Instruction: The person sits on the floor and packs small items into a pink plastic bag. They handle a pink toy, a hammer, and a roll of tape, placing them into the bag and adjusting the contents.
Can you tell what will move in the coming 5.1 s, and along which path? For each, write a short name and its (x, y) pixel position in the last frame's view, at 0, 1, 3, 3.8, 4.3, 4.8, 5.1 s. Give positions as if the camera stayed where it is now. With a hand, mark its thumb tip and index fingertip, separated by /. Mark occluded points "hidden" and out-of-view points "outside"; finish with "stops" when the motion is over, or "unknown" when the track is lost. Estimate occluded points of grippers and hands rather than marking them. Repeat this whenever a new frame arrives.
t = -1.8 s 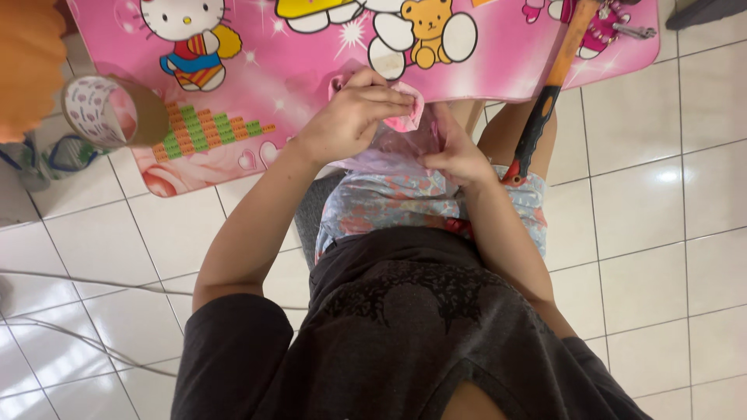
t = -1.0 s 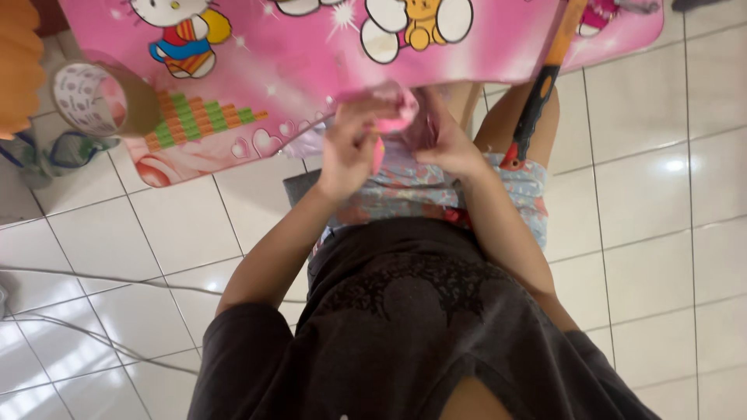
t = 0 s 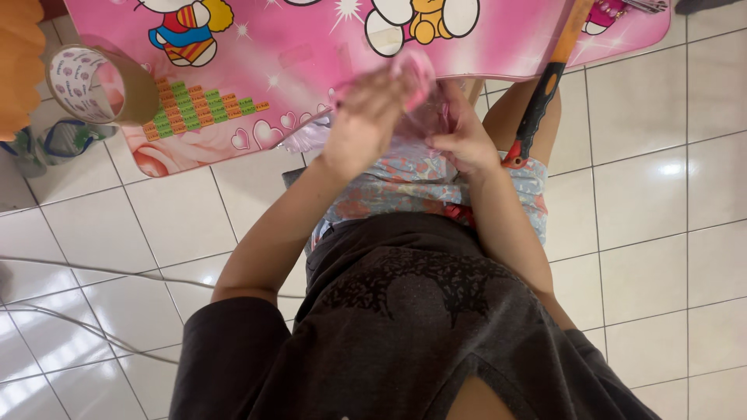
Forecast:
pink patterned cloth: (399, 82) (289, 51) outside outside outside (417, 59) outside
translucent pink plastic bag: (406, 126) (389, 116) (396, 126) (409, 119) (408, 112) (425, 121) (424, 110)
left hand: (387, 112)/(408, 91) (305, 68)/(299, 51) outside outside outside (421, 79)/(433, 90) outside
right hand: (428, 145)/(432, 65) (431, 144)/(435, 67) (433, 143)/(442, 76) (444, 146)/(468, 78) (446, 144)/(462, 70) stops

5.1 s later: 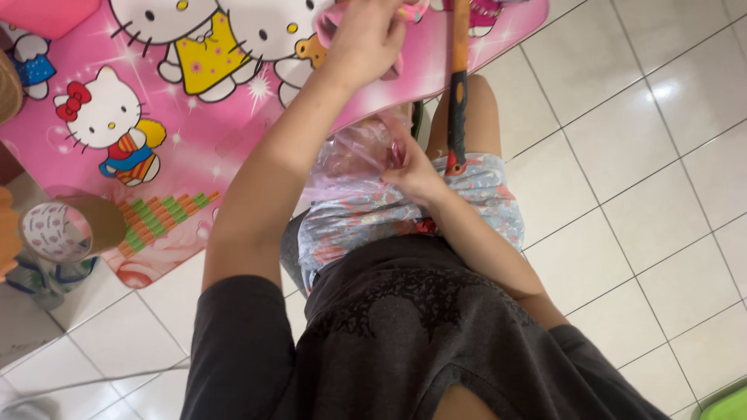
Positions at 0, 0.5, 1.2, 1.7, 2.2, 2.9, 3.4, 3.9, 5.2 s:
pink patterned cloth: (368, 29) (333, 122) (271, 174) (188, 203) (66, 205) (117, 249) (145, 189) (152, 197) (205, 187)
translucent pink plastic bag: (356, 157) (346, 171) (337, 186) (299, 204) (276, 213) (269, 228) (271, 216) (272, 215) (272, 210)
left hand: (400, 25)/(416, 2) (339, 134)/(346, 143) (298, 187)/(295, 195) (243, 207)/(219, 173) (126, 137)/(108, 135) (156, 245)/(143, 232) (186, 177)/(179, 184) (202, 152)/(202, 152) (217, 159)/(218, 152)
right hand: (383, 183)/(379, 118) (384, 177)/(382, 114) (352, 193)/(331, 138) (312, 207)/(295, 183) (319, 205)/(285, 167) (319, 223)/(274, 179) (327, 218)/(283, 168) (326, 218)/(278, 174) (336, 219)/(286, 174)

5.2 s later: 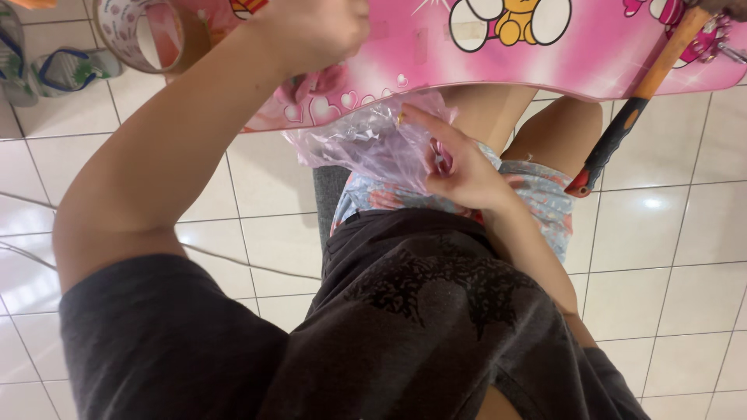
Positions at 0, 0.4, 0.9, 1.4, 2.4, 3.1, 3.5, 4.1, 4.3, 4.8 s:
pink patterned cloth: (306, 79) (306, 79) (306, 79) (306, 79) (306, 79) (296, 35) (310, 67) stops
translucent pink plastic bag: (371, 140) (372, 141) (373, 138) (375, 137) (379, 131) stops
left hand: (327, 55)/(332, 48) (337, 50)/(333, 44) (351, 38)/(346, 36) (343, 45)/(339, 40) (351, 29)/(336, 25) (305, 60)/(333, 21) (322, 41)/(319, 38) (324, 42)/(332, 32) (319, 43)/(323, 34) (306, 65)/(298, 57)
right hand: (430, 183)/(408, 112) (432, 182)/(409, 109) (431, 181)/(410, 107) (434, 179)/(412, 106) (448, 160)/(434, 102) (448, 163)/(433, 105) (446, 166)/(431, 110) (442, 166)/(428, 114) stops

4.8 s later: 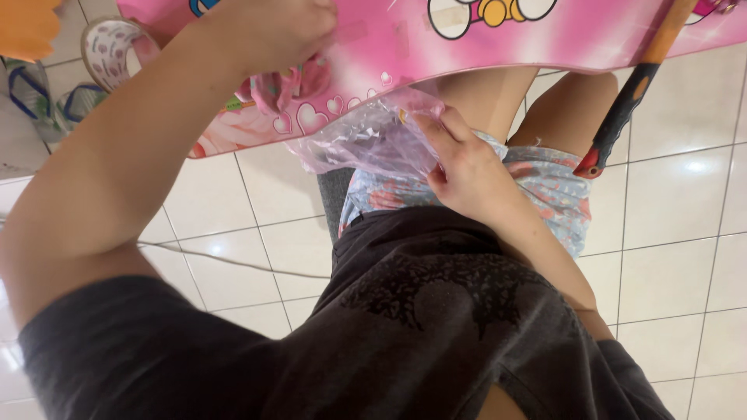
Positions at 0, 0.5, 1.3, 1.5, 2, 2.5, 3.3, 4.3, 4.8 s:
pink patterned cloth: (286, 84) (286, 84) (286, 84) (286, 84) (286, 84) (286, 84) (276, 45) (280, 81) (280, 81)
translucent pink plastic bag: (371, 136) (374, 134) (371, 136) (371, 136) (371, 138) (372, 141) (372, 138) (404, 133) (384, 136)
left hand: (297, 80)/(289, 73) (321, 49)/(324, 46) (310, 37)/(304, 46) (309, 48)/(313, 45) (305, 60)/(305, 53) (317, 61)/(315, 62) (319, 51)/(319, 51) (386, 142)/(397, 131) (355, 32)/(353, 18)
right hand: (437, 170)/(415, 117) (438, 171)/(414, 119) (437, 170)/(413, 119) (436, 173)/(411, 120) (436, 174)/(410, 124) (435, 176)/(408, 123) (441, 175)/(411, 124) (450, 165)/(441, 89) (451, 168)/(438, 95)

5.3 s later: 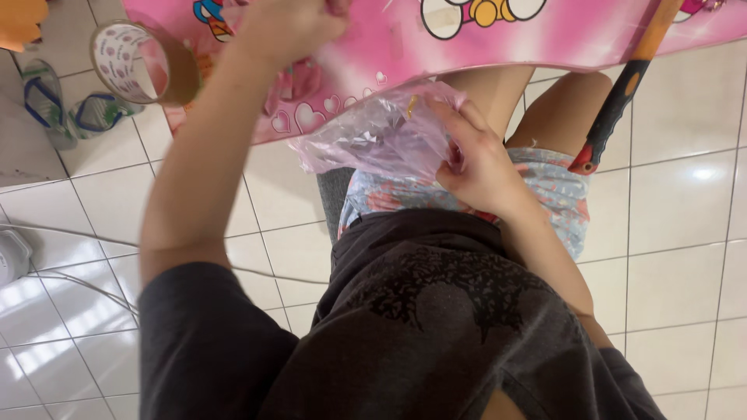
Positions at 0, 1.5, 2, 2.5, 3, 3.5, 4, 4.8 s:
translucent pink plastic bag: (379, 134) (383, 133) (384, 133) (393, 126) (371, 125) (374, 111) (380, 108) (384, 110)
left hand: (333, 23)/(334, 14) (333, 45)/(339, 38) (332, 52)/(331, 45) (399, 184)/(391, 137) (341, 156)/(341, 145) (333, 145)/(324, 143) (330, 142)/(322, 136) (331, 138)/(323, 136)
right hand: (445, 164)/(426, 96) (442, 167)/(420, 103) (440, 166)/(416, 101) (453, 151)/(436, 81) (370, 68)/(346, 43) (322, 37)/(324, 33) (327, 31)/(328, 32) (332, 32)/(325, 32)

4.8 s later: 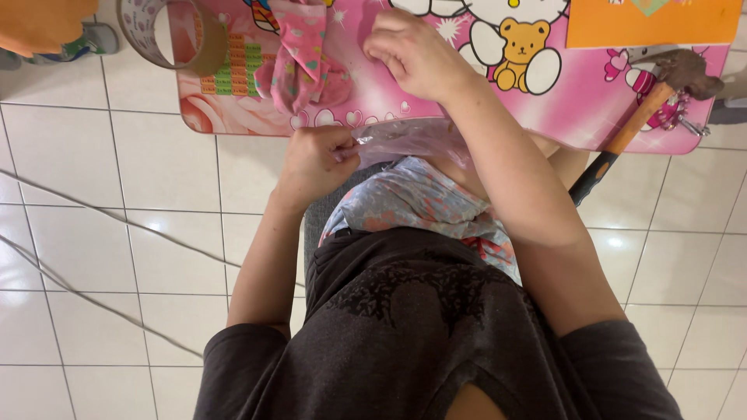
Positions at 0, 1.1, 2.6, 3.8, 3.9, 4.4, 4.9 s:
translucent pink plastic bag: (411, 141) (412, 143) (411, 136) (411, 136) (411, 137) (376, 136) (387, 141)
left hand: (352, 152)/(345, 148) (347, 153)/(340, 149) (343, 153)/(333, 150) (343, 153)/(333, 148) (344, 152)/(333, 148) (344, 153)/(337, 147) (347, 169)/(339, 165)
right hand: (379, 54)/(374, 53) (377, 57)/(368, 52) (385, 56)/(368, 55) (387, 62)/(380, 55) (390, 52)/(382, 42) (397, 133)/(403, 126) (417, 151)/(411, 143)

